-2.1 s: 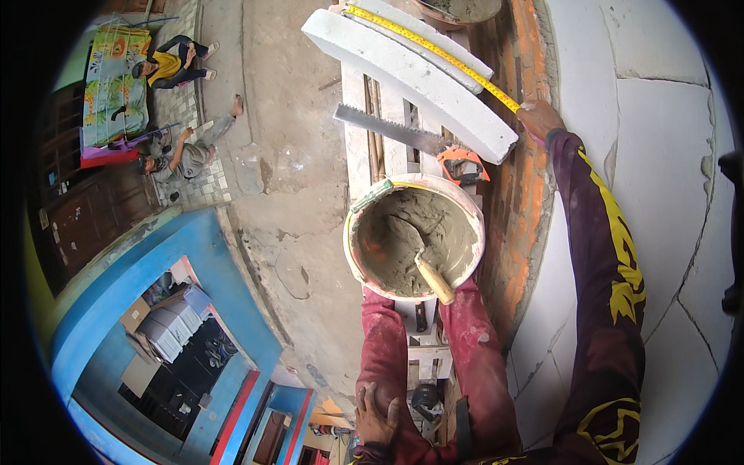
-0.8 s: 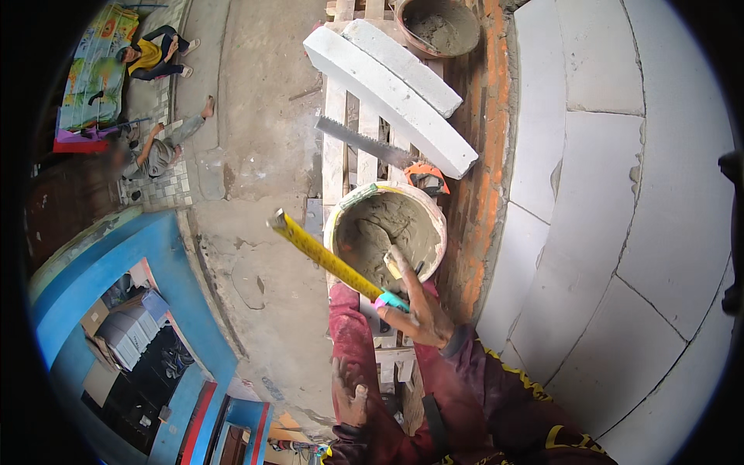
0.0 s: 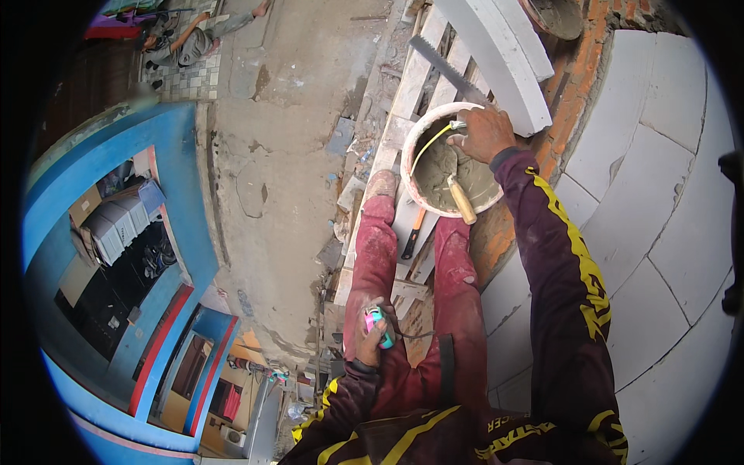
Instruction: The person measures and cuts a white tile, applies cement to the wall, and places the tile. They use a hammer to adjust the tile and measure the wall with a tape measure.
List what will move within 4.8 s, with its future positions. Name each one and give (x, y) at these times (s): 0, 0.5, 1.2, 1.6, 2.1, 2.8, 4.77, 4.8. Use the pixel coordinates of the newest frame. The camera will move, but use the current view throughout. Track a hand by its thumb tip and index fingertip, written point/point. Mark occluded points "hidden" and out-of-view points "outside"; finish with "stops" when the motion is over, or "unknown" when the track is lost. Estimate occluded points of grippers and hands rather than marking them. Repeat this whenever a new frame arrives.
pink and teal tape measure: (377, 324) (399, 326) (358, 384) (342, 370) (392, 358) (382, 363) (414, 234) (414, 235)
pale-rimmed mortar bucket with trowel: (456, 160) (453, 163) (299, 285) (325, 315) (380, 315) (374, 314) (414, 250) (414, 250)
orange and black claw hammer: (414, 232) (414, 232) (414, 232) (414, 232) (414, 232) (414, 232) (426, 207) (425, 207)
left hand: (383, 322)/(381, 303) (408, 327)/(404, 301) (336, 382)/(351, 350) (326, 366)/(335, 356) (375, 351)/(384, 348) (371, 347)/(375, 349) (419, 241)/(408, 222) (419, 243)/(409, 223)
right hand: (455, 143)/(465, 115) (454, 195)/(480, 198) (314, 408)/(297, 357) (456, 218)/(454, 178) (587, 208)/(592, 189) (537, 224)/(543, 213) (439, 207)/(436, 193) (438, 207)/(436, 193)

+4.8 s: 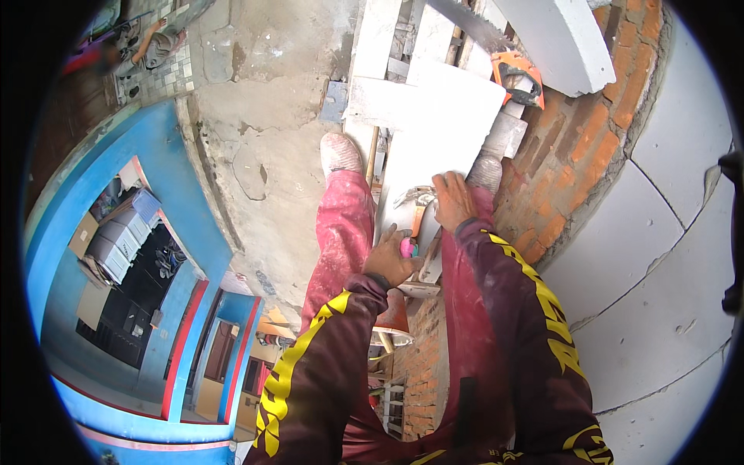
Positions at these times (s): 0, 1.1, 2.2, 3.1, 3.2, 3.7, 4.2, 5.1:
pink and teal tape measure: (409, 248) (438, 297) (279, 220) (183, 365) (197, 374) (237, 391) (246, 395) (254, 392)
orange and black claw hammer: (418, 216) (426, 260) (316, 179) (147, 294) (158, 319) (199, 364) (212, 370) (221, 356)
long white block: (558, 40) (558, 40) (558, 40) outside outside outside outside (395, 36)
short white block: (438, 148) (438, 148) (419, 205) (422, 183) stops
left hand: (416, 260)/(402, 229) (445, 318)/(453, 270) (301, 213)/(283, 143) (181, 413)/(109, 326) (195, 418)/(112, 336) (248, 429)/(156, 340) (253, 427)/(168, 368) (265, 421)/(174, 361)
right hand: (442, 205)/(437, 185) (461, 278)/(462, 239) (401, 158)/(426, 121) outside outside outside outside (443, 53)/(382, 9)

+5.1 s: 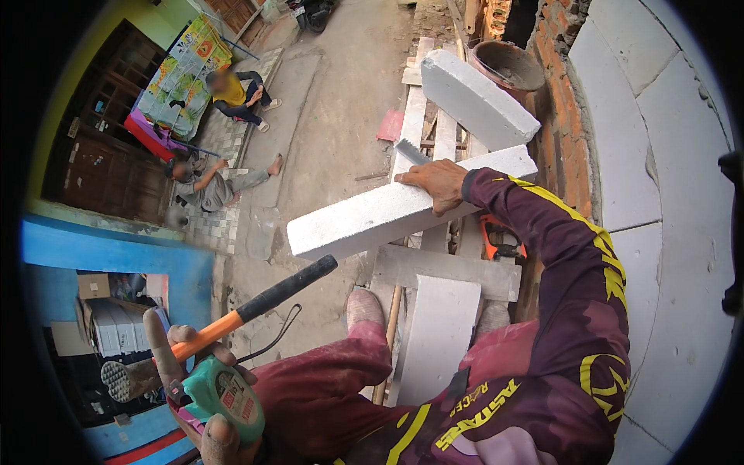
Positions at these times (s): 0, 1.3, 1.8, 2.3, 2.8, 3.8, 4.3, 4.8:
pink and teal tape measure: (223, 401) (257, 418) (286, 385) (326, 354) (255, 281) (282, 240) (285, 237) (290, 233)
orange and black claw hammer: (223, 325) (440, 260) (445, 344) (454, 330) stops
left hand: (217, 420)/(162, 325) (235, 442)/(283, 363) (286, 381)/(297, 328) (365, 368)/(341, 301) (280, 265)/(286, 269) (302, 230)/(307, 236) (304, 228)/(308, 235) (307, 225)/(311, 233)
right hand: (441, 208)/(400, 180) (437, 288)/(452, 273) (428, 335)/(420, 319) (361, 347)/(352, 328) (503, 145)/(504, 141) (519, 155)/(511, 145) (526, 157)/(525, 153) (527, 155)/(526, 152)

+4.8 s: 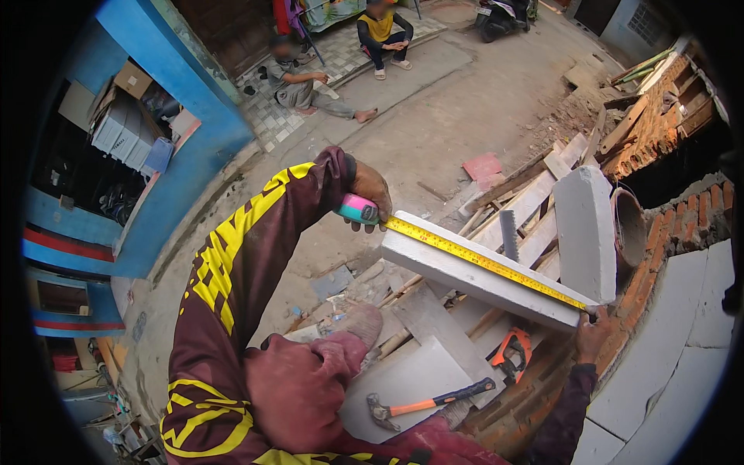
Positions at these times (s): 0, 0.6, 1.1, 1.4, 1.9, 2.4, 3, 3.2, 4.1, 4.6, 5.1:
pink and teal tape measure: (358, 209) (364, 211) (359, 208) (358, 205) (365, 209) (334, 265) (393, 332) (395, 334) (405, 394) (410, 391) (410, 391)
long white block: (486, 271) (486, 271) (486, 271) (486, 271) (486, 271) (486, 271) (486, 271) (486, 271) (486, 271) (504, 272) (507, 270)
orange-handled hand saw: (513, 325) (513, 325) (513, 325) (513, 325) (513, 325) (513, 325) (513, 325) (513, 325) (505, 324) (502, 319) (505, 341)
left hand: (384, 219)/(379, 227) (368, 220)/(373, 222) (380, 216)/(374, 223) (378, 214)/(374, 220) (368, 217)/(369, 220) (340, 258)/(346, 261) (433, 307)/(445, 291) (439, 308)/(432, 300) (412, 392)/(435, 377) (484, 284)/(506, 236) (469, 271)/(491, 227)
right hand: (588, 314)/(589, 312) (582, 313)/(585, 309) (584, 310)/(587, 305) (586, 308)/(588, 302) (582, 304)/(584, 300) (561, 343)/(560, 337) (442, 360)/(463, 321) (471, 358)/(508, 319) (488, 357)/(502, 348) (481, 351)/(492, 344) (480, 387)/(491, 382)

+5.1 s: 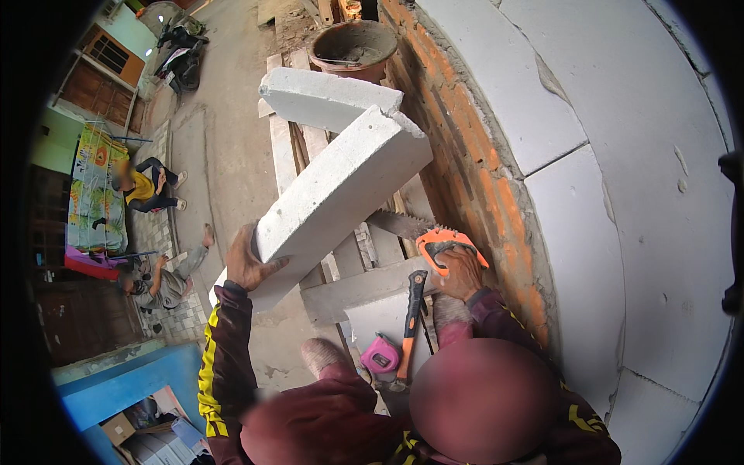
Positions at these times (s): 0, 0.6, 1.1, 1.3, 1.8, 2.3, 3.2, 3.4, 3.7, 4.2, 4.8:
long white block: (325, 205) (321, 203) (334, 226) (337, 222) (336, 226) (293, 246) (292, 240) (293, 238) (291, 238) (290, 239) (289, 230)
orange-handled hand saw: (407, 226) (435, 244) (491, 307) (494, 311) (623, 162) (371, 246) (366, 260) (366, 262) (363, 260) (350, 243) (369, 306)
left hand: (286, 261)/(260, 222) (279, 264)/(255, 229) (311, 266)/(295, 219) (307, 273)/(294, 215) (337, 259)/(336, 202) (288, 273)/(279, 220) (329, 230)/(315, 194) (332, 188)/(321, 192) (335, 191)/(323, 202) (337, 198)/(326, 192) (328, 230)/(306, 189)
right hand: (435, 275)/(439, 260) (489, 303)/(491, 314) (524, 385)/(523, 392) (527, 399)/(525, 405) (624, 399)/(627, 371) (399, 353)/(411, 338) (384, 352)/(396, 334) (383, 354)/(395, 336) (376, 357)/(389, 337) (362, 329)/(383, 308) (409, 421)/(417, 377)

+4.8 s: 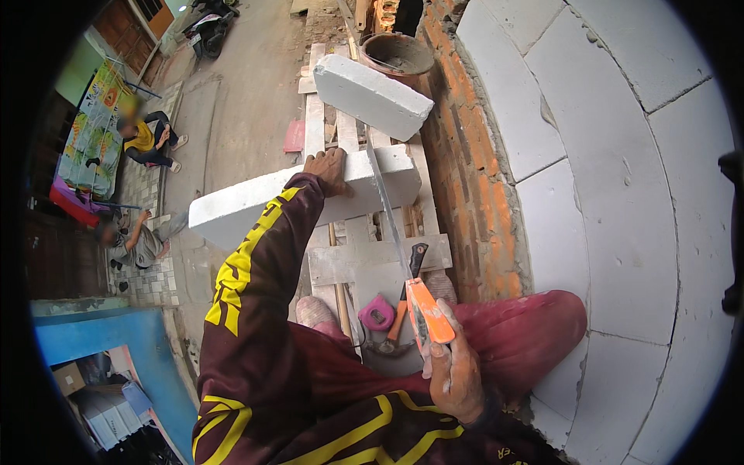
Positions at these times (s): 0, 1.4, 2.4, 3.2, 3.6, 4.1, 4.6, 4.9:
orange-handled hand saw: (399, 242) (396, 243) (397, 242) (368, 180) (374, 170) (376, 166) (373, 169) (386, 201)
left hand: (349, 197)/(337, 159) (349, 189)/(338, 152) (349, 188)/(338, 155) (334, 192)/(328, 151) (349, 184)/(340, 147) stops
right hand: (429, 335)/(437, 296) (429, 318)/(431, 285) (426, 323)/(430, 285) (380, 245)/(391, 210) (393, 225)/(398, 207) (387, 209)/(398, 190) (392, 214)/(398, 193) (409, 255)/(413, 228)

